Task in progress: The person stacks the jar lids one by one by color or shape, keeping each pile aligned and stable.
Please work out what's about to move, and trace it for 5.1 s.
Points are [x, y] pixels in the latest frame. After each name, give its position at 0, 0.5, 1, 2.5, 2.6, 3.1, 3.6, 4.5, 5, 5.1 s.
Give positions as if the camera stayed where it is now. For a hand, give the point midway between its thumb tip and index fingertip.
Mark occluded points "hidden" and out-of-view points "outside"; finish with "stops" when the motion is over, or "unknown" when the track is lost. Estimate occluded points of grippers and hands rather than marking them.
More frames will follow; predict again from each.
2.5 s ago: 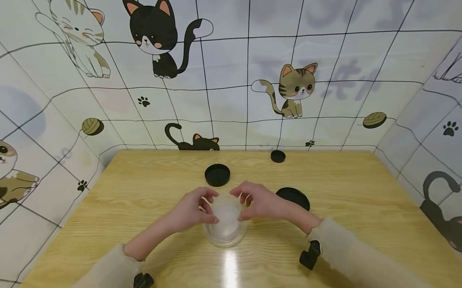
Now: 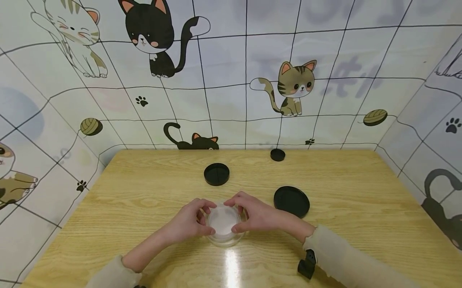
small translucent plastic lid: [223, 220] [236, 224] stops
left hand: [218, 220] [218, 210] [229, 209] [262, 209] [264, 208] [272, 204] [280, 199] [285, 201] [284, 207] [283, 209]
right hand: [231, 218] [241, 203] [262, 196] [288, 198] [288, 199] [291, 200] [299, 199] [306, 203] [305, 209] [305, 210]

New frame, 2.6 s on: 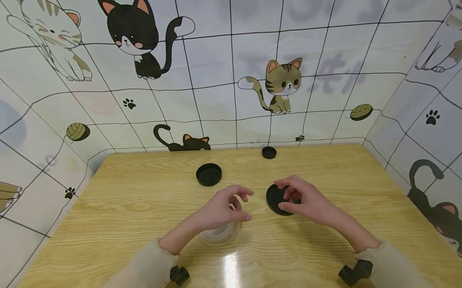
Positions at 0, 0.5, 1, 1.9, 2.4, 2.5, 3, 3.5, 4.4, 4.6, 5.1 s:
large black lid: [279, 199] [279, 199] [279, 199] [286, 198] [286, 203] [286, 204] [283, 208] [274, 211] stops
left hand: [255, 206] [263, 202] [271, 196] [277, 198] [275, 204] [275, 206] [274, 210] [272, 206] [191, 172] [188, 171] [190, 167]
right hand: [279, 196] [282, 197] [290, 196] [297, 199] [296, 205] [296, 206] [294, 210] [293, 201] [247, 157] [235, 158] [227, 162]

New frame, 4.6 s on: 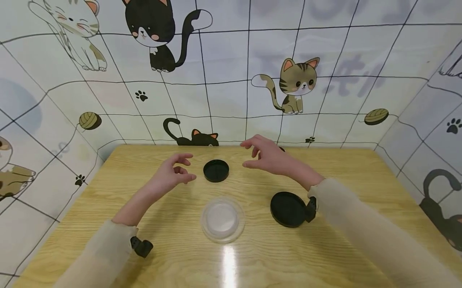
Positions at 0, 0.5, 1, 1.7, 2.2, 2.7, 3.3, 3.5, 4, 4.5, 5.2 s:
medium black lid: [216, 170] [216, 170] [216, 170] [216, 170] [214, 171] [214, 171] [213, 173] [214, 173] [217, 170] [223, 173] [251, 186]
left hand: [197, 166] [198, 163] [201, 168] [205, 171] [206, 173] [206, 173] [208, 174] [208, 175] [211, 172] [216, 174] [243, 187]
right hand: [245, 157] [236, 160] [230, 165] [225, 171] [224, 171] [224, 172] [223, 175] [224, 175] [227, 172] [234, 174] [264, 188]

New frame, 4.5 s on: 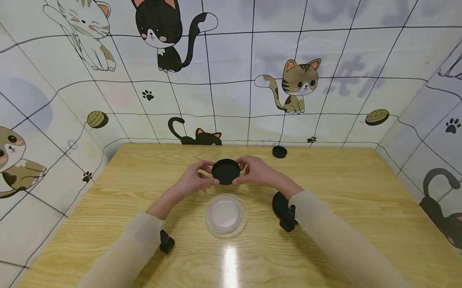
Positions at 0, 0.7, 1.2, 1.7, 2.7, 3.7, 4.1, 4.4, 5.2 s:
medium black lid: [226, 171] [254, 183] [266, 191] [281, 196] [292, 203] [292, 206] stops
left hand: [219, 172] [246, 184] [258, 192] [273, 196] [286, 203] [285, 208] stops
right hand: [237, 172] [266, 185] [280, 195] [292, 201] [304, 208] stops

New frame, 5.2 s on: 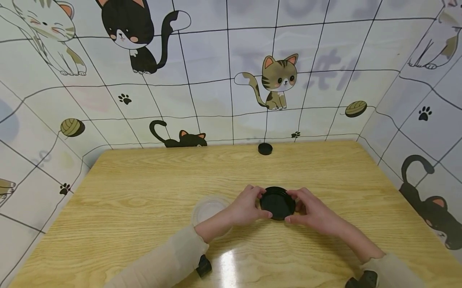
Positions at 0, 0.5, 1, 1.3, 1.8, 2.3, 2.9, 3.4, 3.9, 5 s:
left hand: [272, 204] [272, 201] [271, 204] [270, 204] [270, 204] [270, 189] [264, 161] [261, 145] [257, 137] [261, 141]
right hand: [289, 205] [289, 202] [288, 204] [287, 205] [287, 205] [291, 186] [290, 163] [281, 141] [272, 132] [272, 140]

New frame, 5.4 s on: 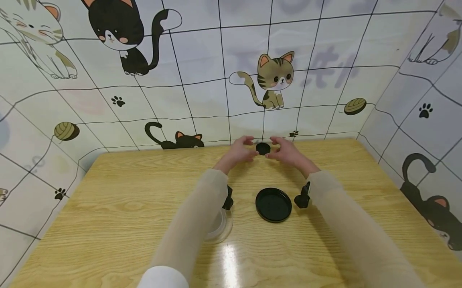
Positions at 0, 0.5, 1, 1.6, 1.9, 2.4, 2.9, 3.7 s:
small black lid: [263, 148] [261, 154] [262, 158] [266, 161] [268, 162] [269, 177] [271, 191] [270, 201]
left hand: [259, 145] [261, 153] [262, 158] [266, 161] [268, 163] [268, 178] [271, 192] [271, 201]
right hand: [271, 145] [267, 153] [267, 158] [271, 162] [274, 163] [276, 178] [277, 193] [277, 202]

